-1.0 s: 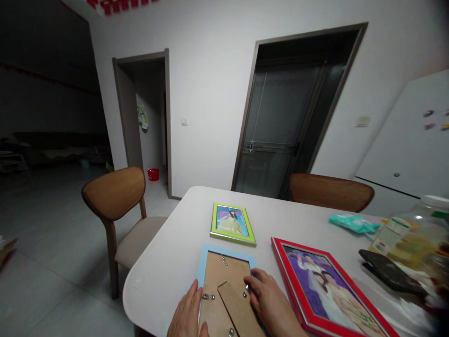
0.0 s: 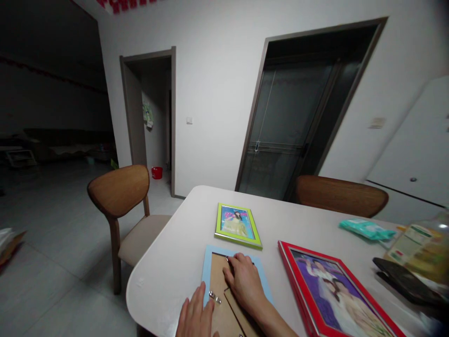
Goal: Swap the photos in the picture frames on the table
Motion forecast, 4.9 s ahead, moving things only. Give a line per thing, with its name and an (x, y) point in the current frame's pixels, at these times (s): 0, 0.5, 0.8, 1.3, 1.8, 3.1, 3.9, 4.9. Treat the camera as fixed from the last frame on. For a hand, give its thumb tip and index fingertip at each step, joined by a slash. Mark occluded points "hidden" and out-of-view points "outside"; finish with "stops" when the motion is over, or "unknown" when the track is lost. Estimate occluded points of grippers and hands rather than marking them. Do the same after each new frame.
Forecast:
light blue picture frame: (236, 293) (235, 298) (235, 296) (237, 300) (236, 300) (239, 299) (250, 298) (246, 300)
brown backing board with stand: (234, 295) (237, 303) (237, 300) (240, 307) (240, 310) (178, 284) (175, 289) (175, 289)
pink portrait photo with paper insert: hidden hidden hidden hidden hidden (240, 298) (245, 288) (197, 292)
left hand: (203, 335)/(214, 300) (203, 332)/(207, 288) (197, 327)/(206, 289) (199, 327)/(210, 292) (201, 331)/(209, 288) (163, 277)/(162, 259) outside/(250, 278) outside/(206, 307)
right hand: (228, 265)/(226, 262) (220, 279)/(216, 271) (217, 285)/(210, 286) (216, 290)/(212, 291) outside (273, 308)/(269, 280) (270, 284)/(276, 259) (234, 296)/(229, 280)

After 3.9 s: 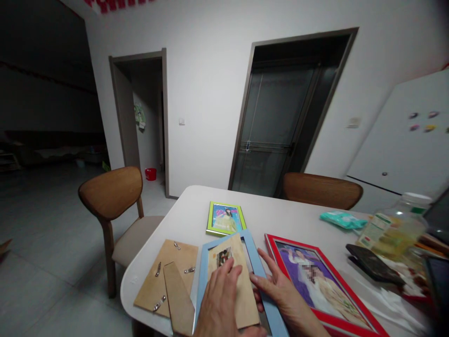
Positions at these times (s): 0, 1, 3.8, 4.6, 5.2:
light blue picture frame: (235, 286) (233, 290) (229, 284) (223, 280) (224, 284)
brown backing board with stand: (169, 278) (169, 278) (229, 284) (222, 277) (222, 281)
pink portrait photo with paper insert: (233, 279) (189, 287) hidden hidden hidden
left hand: (241, 320)/(235, 268) (176, 335)/(197, 299) (227, 331)/(231, 311) outside/(216, 325) outside/(213, 327)
right hand: (251, 271)/(260, 251) (223, 287)/(219, 273) unknown

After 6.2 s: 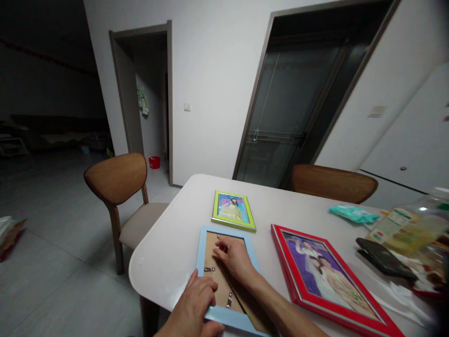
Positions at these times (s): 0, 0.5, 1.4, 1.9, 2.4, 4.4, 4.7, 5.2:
light blue picture frame: (228, 271) (227, 274) (225, 271) (231, 254) (305, 251) (327, 270) stops
lime green picture frame: (234, 210) (234, 210) (234, 210) (234, 210) (234, 210) (228, 260) (224, 259) (226, 271)
brown backing board with stand: (227, 271) (225, 273) (223, 271) (232, 254) hidden hidden hidden hidden
brown backing board with stand: hidden hidden hidden hidden hidden hidden (224, 257) (226, 269)
pink portrait photo with paper insert: hidden hidden hidden hidden (304, 250) (327, 269) stops
yellow-dress photo with paper insert: (234, 209) (234, 209) (234, 209) (234, 209) (234, 209) (226, 257) hidden hidden
left hand: (216, 333)/(217, 311) (222, 335)/(216, 310) (212, 303)/(213, 313) (223, 308)/(213, 300) (288, 279)/(269, 246) (241, 306)/(241, 294) (205, 279)/(194, 253) (214, 312)/(217, 291)
right hand: (215, 251)/(214, 250) (220, 234)/(223, 237) (219, 235)/(221, 235) (239, 259)/(228, 262) unknown

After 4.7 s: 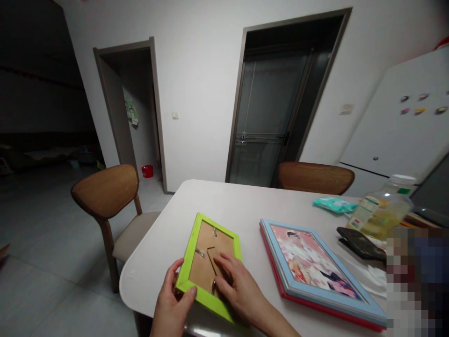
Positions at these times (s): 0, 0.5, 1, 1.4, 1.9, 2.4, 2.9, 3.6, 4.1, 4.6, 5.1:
lime green picture frame: (213, 262) (215, 273) (218, 274) (216, 275) (215, 276) (215, 272) (215, 272) (215, 264) (225, 289) (220, 261) (226, 261)
brown backing board with stand: (213, 260) (208, 269) (212, 269) (209, 271) (207, 275) (204, 270) (206, 268) (211, 263) (201, 253) (154, 262) (144, 263)
left hand: (193, 284)/(183, 259) (205, 316)/(208, 294) (207, 329)/(205, 312) (207, 326)/(204, 310) (207, 328)/(204, 311) (207, 330)/(204, 310) (207, 330)/(203, 311) (209, 314)/(207, 297) (192, 252)/(188, 239) (143, 260)/(142, 252) (230, 297)/(219, 255)
right hand: (218, 278)/(214, 258) (227, 307)/(210, 291) (236, 273)/(228, 264) (236, 264)/(230, 265) (236, 265)/(226, 260) (208, 263)/(204, 260) (211, 243)/(211, 244) (221, 282)/(219, 263) (221, 260)/(216, 247) (243, 263)/(243, 248) (243, 255)/(246, 230)

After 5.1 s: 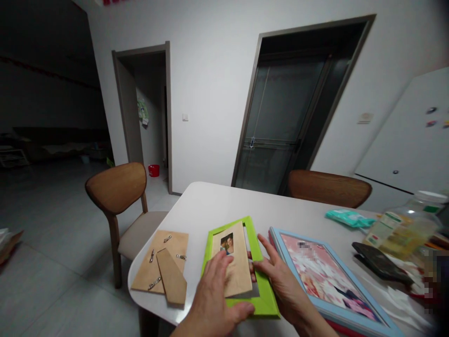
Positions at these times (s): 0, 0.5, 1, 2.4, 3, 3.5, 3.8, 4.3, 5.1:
lime green picture frame: (236, 267) (232, 277) (229, 277) (230, 271) stops
brown backing board with stand: (163, 264) (163, 264) (163, 264) (163, 264) (163, 264) (163, 264) (163, 264) (164, 263) (200, 259)
yellow-dress photo with paper insert: (232, 259) (189, 261) (197, 269) (236, 272) (230, 267) stops
left hand: (241, 304)/(230, 260) (172, 270)/(170, 250) (179, 310)/(193, 278) (224, 321)/(227, 289) (223, 300)/(224, 277) (226, 298)/(224, 278) (225, 297)/(222, 273) (172, 289)/(181, 265) (203, 295)/(206, 251)
right hand: (255, 262)/(258, 237) (259, 278)/(257, 257) (252, 281)/(247, 264) (250, 262)/(240, 245) (242, 256)/(240, 244) (238, 265)/(237, 252) (240, 283)/(236, 264) (209, 288)/(205, 273) (242, 285)/(234, 266)

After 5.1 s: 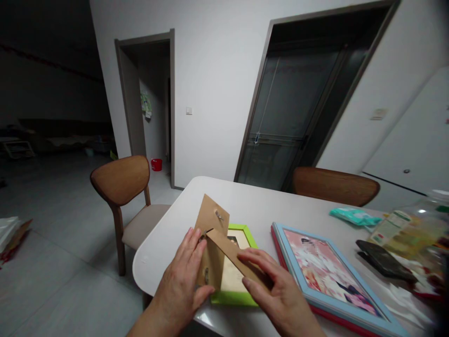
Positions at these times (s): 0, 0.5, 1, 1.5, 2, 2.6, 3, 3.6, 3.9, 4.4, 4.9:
lime green picture frame: (235, 262) (235, 262) (225, 250) (224, 249) (223, 252) (223, 250) (222, 254) (219, 250) (218, 251) (217, 249) (217, 247)
brown backing board with stand: (211, 243) (235, 260) (222, 250) stops
left hand: (206, 282)/(211, 241) (240, 317)/(234, 276) (208, 289)/(213, 278) (211, 289)/(214, 276) (210, 290)/(214, 271) (210, 290)/(214, 276) (209, 291)/(213, 275) (210, 291)/(213, 275) (208, 291)/(211, 279) stops
right hand: (246, 275)/(238, 256) (256, 283)/(246, 271) (231, 284)/(222, 273) (217, 273)/(216, 278) (238, 258)/(232, 257) (239, 248)/(236, 253) (234, 249)/(229, 248) (205, 247)/(204, 254) (223, 230)/(223, 234) (219, 225)/(219, 229) (218, 223)/(219, 223)

